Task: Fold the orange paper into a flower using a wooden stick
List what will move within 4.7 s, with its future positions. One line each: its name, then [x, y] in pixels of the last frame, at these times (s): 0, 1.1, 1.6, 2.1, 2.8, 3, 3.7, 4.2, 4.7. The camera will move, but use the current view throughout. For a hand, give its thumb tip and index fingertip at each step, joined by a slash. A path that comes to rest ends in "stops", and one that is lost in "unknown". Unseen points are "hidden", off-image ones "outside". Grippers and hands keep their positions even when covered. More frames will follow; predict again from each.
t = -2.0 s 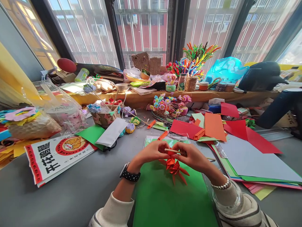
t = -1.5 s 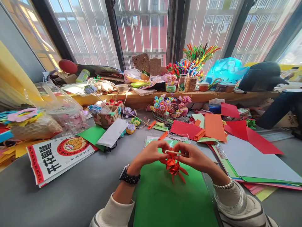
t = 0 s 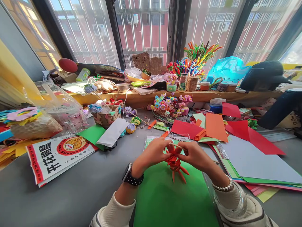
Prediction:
orange paper flower: [174, 161] [173, 160] [173, 158] [172, 160] [171, 160] [171, 159] [170, 159] [169, 158] [168, 156]
wooden stick: [179, 147] [179, 146] [180, 148] [181, 150] [181, 151] [181, 150] [181, 151] [179, 148] [179, 157]
left hand: [171, 154]/[174, 153] [172, 151]/[172, 152] [173, 145]/[175, 146] [170, 146]/[171, 147] [172, 149]/[171, 150] [172, 148]/[172, 148] [172, 147]/[171, 148] [171, 148]/[170, 147] [171, 146]/[169, 146]
right hand: [176, 154]/[177, 157] [176, 153]/[176, 154] [175, 152]/[172, 151] [175, 153]/[171, 153] [175, 155]/[174, 155] [176, 155]/[176, 156] [176, 155]/[171, 155] [173, 153]/[173, 157] [172, 155]/[169, 154]

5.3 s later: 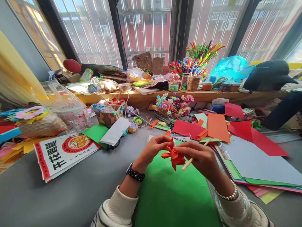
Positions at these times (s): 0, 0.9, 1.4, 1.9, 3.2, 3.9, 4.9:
orange paper flower: [175, 156] [173, 157] [171, 155] [168, 154] [167, 150] [166, 151] [169, 136]
wooden stick: [192, 160] [184, 152] [181, 148] [178, 146] [177, 142] [180, 151] [187, 138]
left hand: [173, 144]/[172, 146] [175, 145]/[173, 146] [173, 146]/[171, 147] [172, 145]/[172, 148] [170, 144]/[171, 143] [170, 144]/[170, 143] [165, 139]/[170, 136]
right hand: [181, 153]/[175, 151] [179, 154]/[175, 154] [177, 150]/[173, 149] [173, 149]/[174, 148] [173, 147]/[168, 145] [175, 150]/[166, 143] [182, 138]/[181, 140]

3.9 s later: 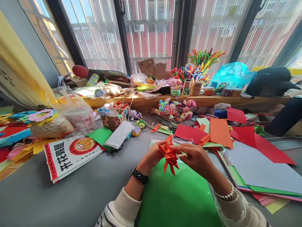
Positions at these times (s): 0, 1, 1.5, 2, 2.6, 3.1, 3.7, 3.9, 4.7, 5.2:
orange paper flower: [169, 154] [172, 140] [180, 136] [179, 135] [177, 136] [176, 138] [174, 141] [174, 141] [175, 140] [178, 139]
wooden stick: [183, 155] [190, 143] [192, 140] [188, 148] [191, 142] [188, 144] [187, 145] [187, 145] [187, 144] [187, 142]
left hand: [173, 148]/[173, 147] [168, 143]/[172, 140] [178, 150]/[181, 147] [179, 145]/[179, 144] [180, 147]/[177, 145] [182, 148]/[163, 127] [182, 149]/[177, 137] [182, 149]/[177, 138] [182, 149]/[173, 132] [174, 147]/[176, 143]
right hand: [178, 154]/[169, 147] [184, 142]/[184, 144] [186, 141]/[187, 143] [186, 145]/[183, 145] [187, 140]/[185, 143] [183, 142]/[182, 144] [181, 144]/[179, 145] [181, 144]/[179, 145] [182, 143]/[182, 147] [182, 142]/[182, 143]

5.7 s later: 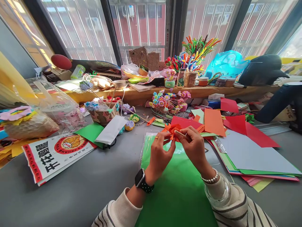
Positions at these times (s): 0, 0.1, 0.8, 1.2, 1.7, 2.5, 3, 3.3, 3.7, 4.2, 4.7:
orange paper flower: [172, 131] [172, 131] [171, 130] [171, 129] [174, 131] [173, 144] [170, 146] [167, 144] [167, 144] [166, 143] [166, 134]
wooden stick: [182, 134] [182, 134] [184, 134] [182, 136] [184, 136] [186, 144] [183, 152] [186, 150] [188, 150] [188, 150] [191, 125]
left hand: [173, 141]/[173, 136] [170, 140]/[172, 138] [172, 143]/[175, 140] [168, 138]/[171, 135] [174, 143]/[172, 134] [170, 138]/[171, 136] [168, 138]/[168, 140] [166, 136]/[167, 137] [167, 135]/[167, 137] [167, 135]/[166, 137] [162, 134]/[164, 133]
right hand: [177, 133]/[178, 136] [177, 133]/[177, 137] [182, 132]/[181, 135] [175, 135]/[177, 137] [177, 133]/[179, 136] [180, 139]/[174, 136] [177, 143]/[172, 140] [175, 144]/[171, 141] [174, 147]/[170, 143] [174, 147]/[170, 144] [191, 132]/[186, 119]

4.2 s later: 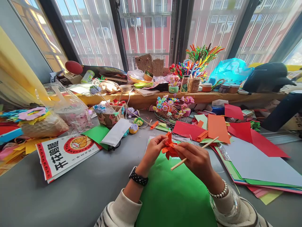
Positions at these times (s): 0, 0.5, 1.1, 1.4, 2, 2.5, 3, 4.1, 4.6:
orange paper flower: [169, 148] [170, 138] [172, 137] [170, 136] [172, 138] [174, 138] [175, 136] [172, 139] [172, 139]
wooden stick: [192, 155] [194, 131] [184, 137] [182, 137] [181, 137] [181, 137] [205, 148] [197, 151] [193, 150]
left hand: [171, 139]/[170, 142] [166, 138]/[168, 137] [169, 147]/[171, 146] [169, 146]/[171, 147] [170, 147]/[171, 147] [173, 148]/[175, 148] [172, 145]/[175, 139] [173, 146]/[175, 147] [179, 150]/[167, 127]
right hand: [177, 152]/[174, 149] [194, 138]/[190, 124] [185, 141]/[183, 138] [185, 141]/[180, 138] [183, 141]/[180, 139] [182, 141]/[179, 141] [180, 144]/[176, 142] [176, 146]/[175, 148] [178, 145]/[177, 146]

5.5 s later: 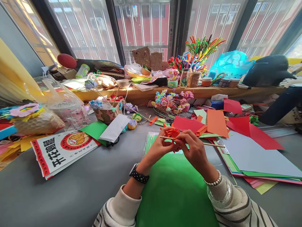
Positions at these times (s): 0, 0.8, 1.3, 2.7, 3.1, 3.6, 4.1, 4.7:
orange paper flower: [171, 134] [171, 133] [171, 134] [171, 136] [169, 136] [168, 137] [167, 137] [163, 134]
wooden stick: [188, 141] [188, 143] [187, 142] [188, 135] [189, 138] [186, 145] [186, 149] [189, 147]
left hand: [179, 145]/[174, 130] [180, 144]/[174, 131] [181, 147]/[175, 132] [178, 144]/[173, 130] [176, 144]/[172, 128] [176, 145]/[171, 130] [175, 142]/[170, 130] [172, 137]/[166, 128]
right hand: [178, 139]/[176, 140] [177, 141]/[173, 139] [178, 140]/[174, 139] [179, 142]/[182, 133] [180, 147]/[180, 137] [180, 144]/[179, 144] [179, 146]/[178, 146] [175, 144]/[174, 147]

